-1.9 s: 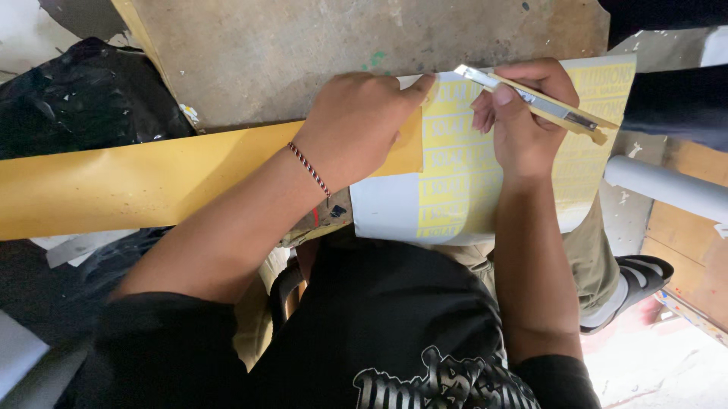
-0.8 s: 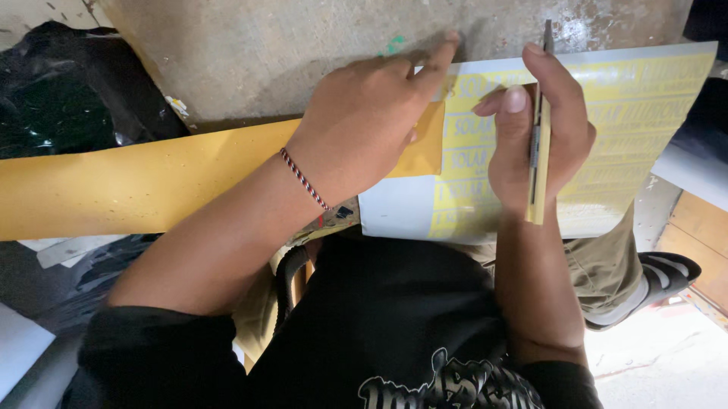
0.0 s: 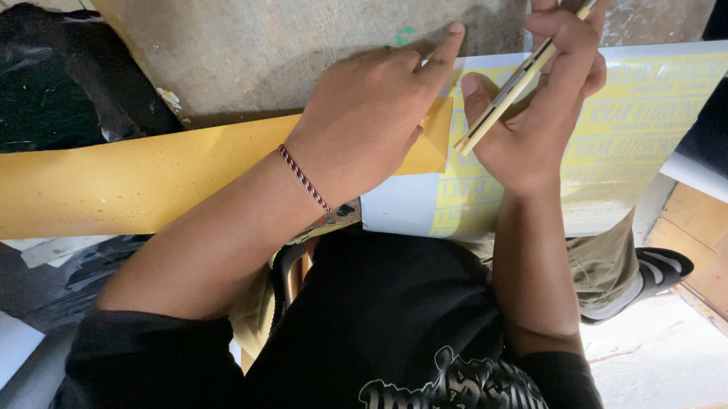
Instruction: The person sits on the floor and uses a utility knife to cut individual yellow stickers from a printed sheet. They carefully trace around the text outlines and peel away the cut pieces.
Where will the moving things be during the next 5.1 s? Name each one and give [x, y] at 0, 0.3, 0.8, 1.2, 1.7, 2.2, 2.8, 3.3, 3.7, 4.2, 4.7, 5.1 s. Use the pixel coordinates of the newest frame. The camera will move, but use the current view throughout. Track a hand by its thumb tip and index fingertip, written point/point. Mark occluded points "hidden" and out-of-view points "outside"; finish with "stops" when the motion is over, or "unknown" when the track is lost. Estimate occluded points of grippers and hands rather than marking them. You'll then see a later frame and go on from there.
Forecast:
yellow utility knife: [519, 80] [519, 79] [517, 79] [518, 80] [515, 79] [512, 74] [559, 175] [521, 174] [516, 165] stops
right hand: [464, 86]/[534, 33] [463, 87]/[532, 30] [462, 88]/[530, 34] [464, 89]/[530, 34] [461, 86]/[530, 31] [458, 81]/[529, 30] [535, 154]/[547, 104] [464, 138]/[478, 129] [459, 138]/[467, 131] [456, 137]/[461, 131] [454, 138]/[458, 131] [451, 141]/[457, 131]

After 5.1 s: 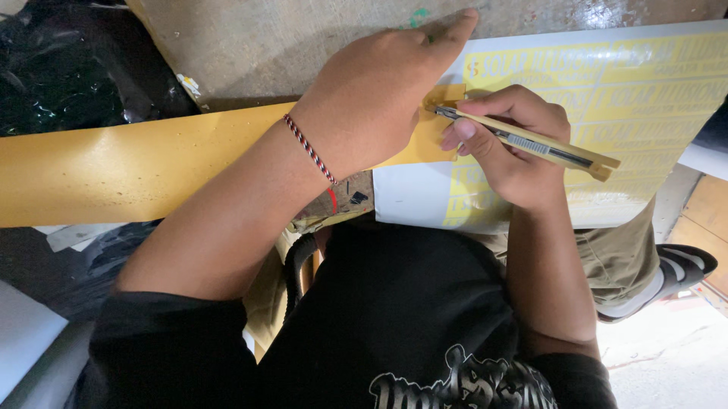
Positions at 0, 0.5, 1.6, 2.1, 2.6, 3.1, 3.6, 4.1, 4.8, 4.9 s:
yellow utility knife: [526, 140] [526, 139] [527, 128] [528, 126] [528, 125] [530, 124] [535, 119] [559, 111] [586, 43] [594, 45]
left hand: [415, 94]/[468, 6] [422, 95]/[468, 7] [423, 93]/outside [425, 90]/[468, 0] [423, 90]/outside [415, 96]/outside [417, 103]/[472, 4] [400, 97]/[470, 4] [393, 115]/[444, 35] [399, 112]/[449, 38]
right hand: [460, 120]/[465, 111] [463, 119]/[467, 111] [463, 113]/[467, 105] [463, 115]/[466, 106] [463, 113]/[467, 106] [464, 115]/[466, 104] [471, 110]/[471, 106] [510, 112]/[503, 108] [537, 56]/[548, 46] [542, 54]/[545, 43]

